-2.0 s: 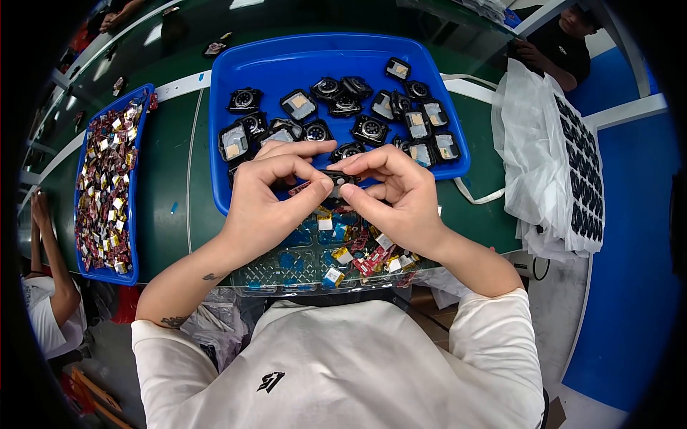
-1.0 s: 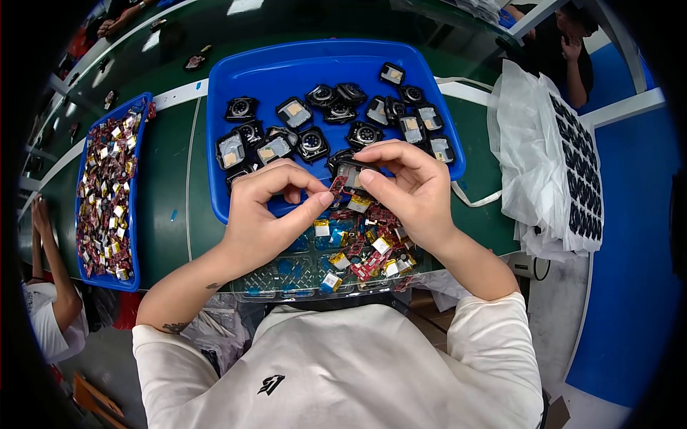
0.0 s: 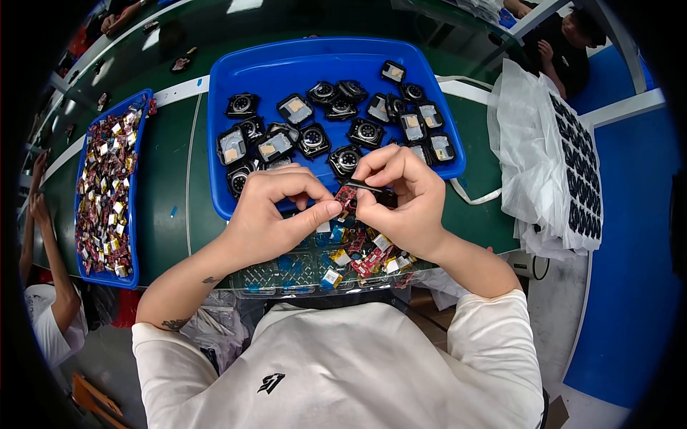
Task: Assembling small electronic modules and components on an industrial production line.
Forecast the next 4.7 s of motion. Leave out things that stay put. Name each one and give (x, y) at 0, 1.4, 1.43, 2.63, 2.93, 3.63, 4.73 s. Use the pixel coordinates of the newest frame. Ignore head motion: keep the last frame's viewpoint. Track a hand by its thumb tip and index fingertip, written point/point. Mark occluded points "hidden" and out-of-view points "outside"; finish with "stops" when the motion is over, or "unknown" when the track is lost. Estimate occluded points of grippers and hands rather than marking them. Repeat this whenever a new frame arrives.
black smartwatch case: (372, 193) (440, 65) (440, 65) hidden hidden hidden hidden
red circuit board with battery: (347, 198) (435, 63) (436, 63) hidden hidden hidden hidden
red circuit board with battery: hidden hidden hidden (344, 215) (339, 212) (342, 203) (322, 208)
left hand: (338, 210)/(327, 206) (337, 194)/(327, 202) (338, 190)/(327, 200) (338, 214)/(331, 207) (333, 214)/(328, 209) (331, 220)/(322, 199) (334, 211)/(332, 205)
right hand: (356, 194)/(375, 183) (445, 53)/(446, 53) (445, 54)/(447, 54) (355, 210)/(340, 195) (347, 215)/(347, 202) (355, 212)/(357, 195) (352, 214)/(352, 206)

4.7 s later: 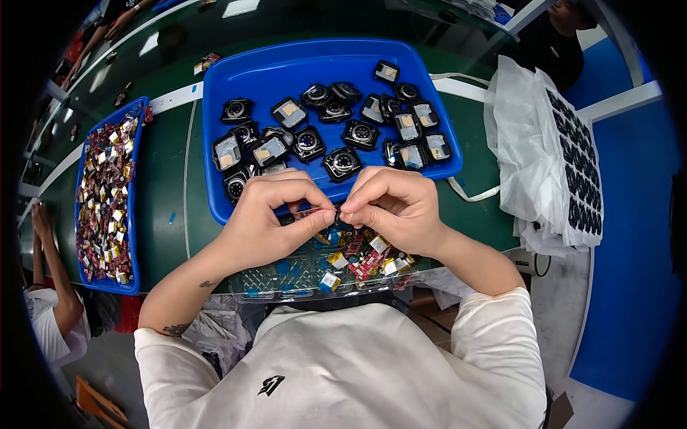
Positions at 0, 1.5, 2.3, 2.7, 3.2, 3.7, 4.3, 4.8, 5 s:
black smartwatch case: (341, 163) (345, 168) (379, 163) (350, 182) (338, 194) (340, 197) (351, 182) (357, 183) (362, 184)
red circuit board with battery: (318, 212) (300, 193) (299, 192) (297, 203) (300, 203) (301, 203) (332, 187) (339, 193) (343, 195)
left hand: (330, 215)/(327, 210) (315, 196)/(317, 193) (314, 194)/(314, 190) (320, 201)/(315, 196) (322, 199)/(317, 194) (319, 198)/(313, 195) (322, 202)/(321, 187) (325, 202)/(325, 197) (326, 203)/(327, 196)
right hand: (347, 218)/(347, 209) (344, 207)/(346, 164) (377, 157)/(382, 142) (359, 186)/(358, 157) (343, 203)/(334, 172) (341, 200)/(333, 179) (360, 179)/(360, 159) (356, 191)/(367, 176) (356, 189)/(366, 177)

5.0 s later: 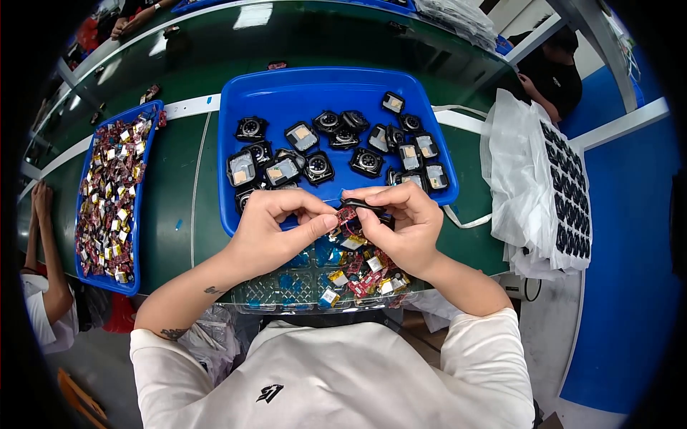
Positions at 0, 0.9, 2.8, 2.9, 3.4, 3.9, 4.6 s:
black smartwatch case: (365, 208) (348, 204) (412, 52) stops
red circuit board with battery: (347, 218) (341, 207) (389, 40) stops
left hand: (332, 224)/(333, 217) (326, 213)/(328, 206) (312, 210)/(298, 223) (90, 294)/(119, 220) unknown

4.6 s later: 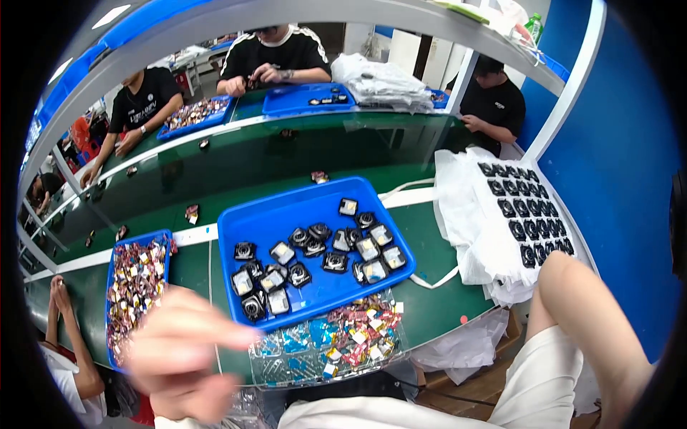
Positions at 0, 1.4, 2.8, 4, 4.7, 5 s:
red circuit board with battery: hidden (289, 223) (314, 243) (284, 220) (285, 216) (273, 220)
left hand: (287, 376)/(275, 334) (282, 228)/(277, 191) (300, 259)/(319, 228) (295, 227)/(287, 211) (287, 216)/(289, 211) (294, 217)/(294, 216)
right hand: (595, 408)/(607, 405) (304, 235)/(297, 214) (327, 238)/(313, 225) (304, 205)/(302, 195) (311, 211)/(307, 209) (312, 208)/(308, 210)

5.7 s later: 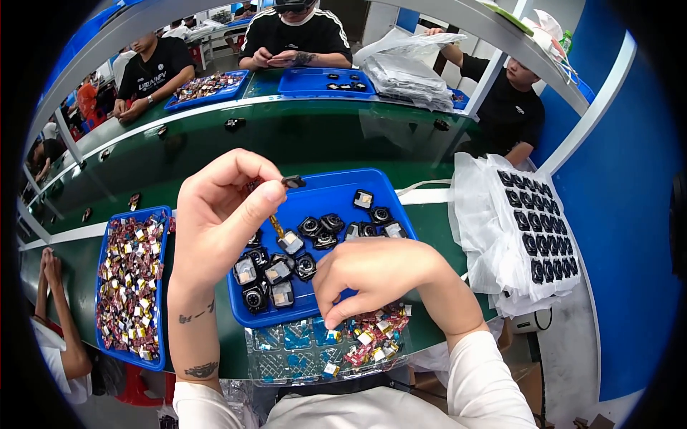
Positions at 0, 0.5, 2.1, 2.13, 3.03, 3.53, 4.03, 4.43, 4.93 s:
black smartwatch case: (304, 267) (303, 270) (310, 209) (310, 209) (325, 193) (324, 195) (322, 177) (291, 169) (256, 175)
red circuit board with battery: (261, 188) (268, 198) (270, 209) (270, 209) (307, 194) (307, 191) (310, 175) (297, 169) (259, 176)
left hand: (281, 187)/(281, 185) (293, 200)/(290, 196) (291, 205)/(284, 208) (290, 205)/(283, 209) (305, 202)/(301, 191) (300, 195)/(294, 181) (308, 173)/(305, 178) (292, 164)/(281, 168) (344, 314)/(331, 307)
right hand: (331, 322)/(331, 313) (308, 278)/(306, 256) (304, 215)/(289, 192) (305, 216)/(288, 193) (321, 183)/(313, 165) (321, 193)/(311, 172) (339, 172)/(334, 149) (381, 158)/(379, 137) (356, 173)/(356, 169)

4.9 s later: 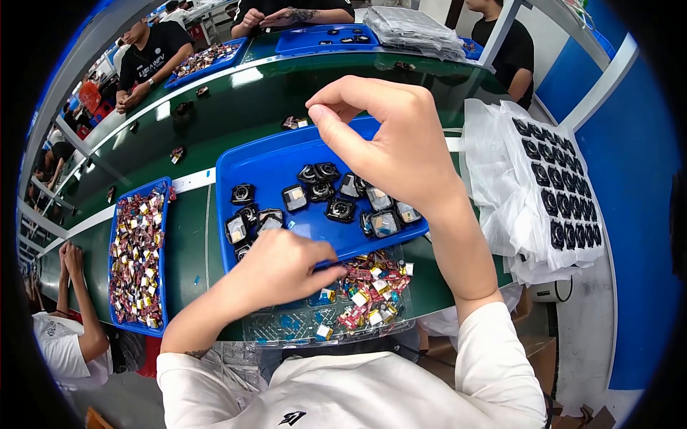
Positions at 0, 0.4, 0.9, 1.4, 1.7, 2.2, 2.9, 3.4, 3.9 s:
red circuit board with battery: hidden (329, 250) (301, 193) (294, 192) (304, 194) (296, 180) (317, 167) (301, 163) (310, 163)
left hand: (337, 273)/(325, 266) (322, 251)/(309, 249) (283, 177)/(289, 191) (289, 191)/(302, 176) (293, 208)/(288, 198) (284, 184)/(289, 156) (331, 181)/(326, 177) (319, 170)/(322, 175) (326, 169)/(332, 163)
right hand: (323, 111)/(327, 108) (305, 183)/(300, 172) (309, 201)/(307, 174) (305, 187)/(315, 170) (304, 190)/(315, 178) (306, 171)/(313, 162) (355, 179)/(348, 163) (347, 151)/(353, 149) (343, 141)/(358, 155)

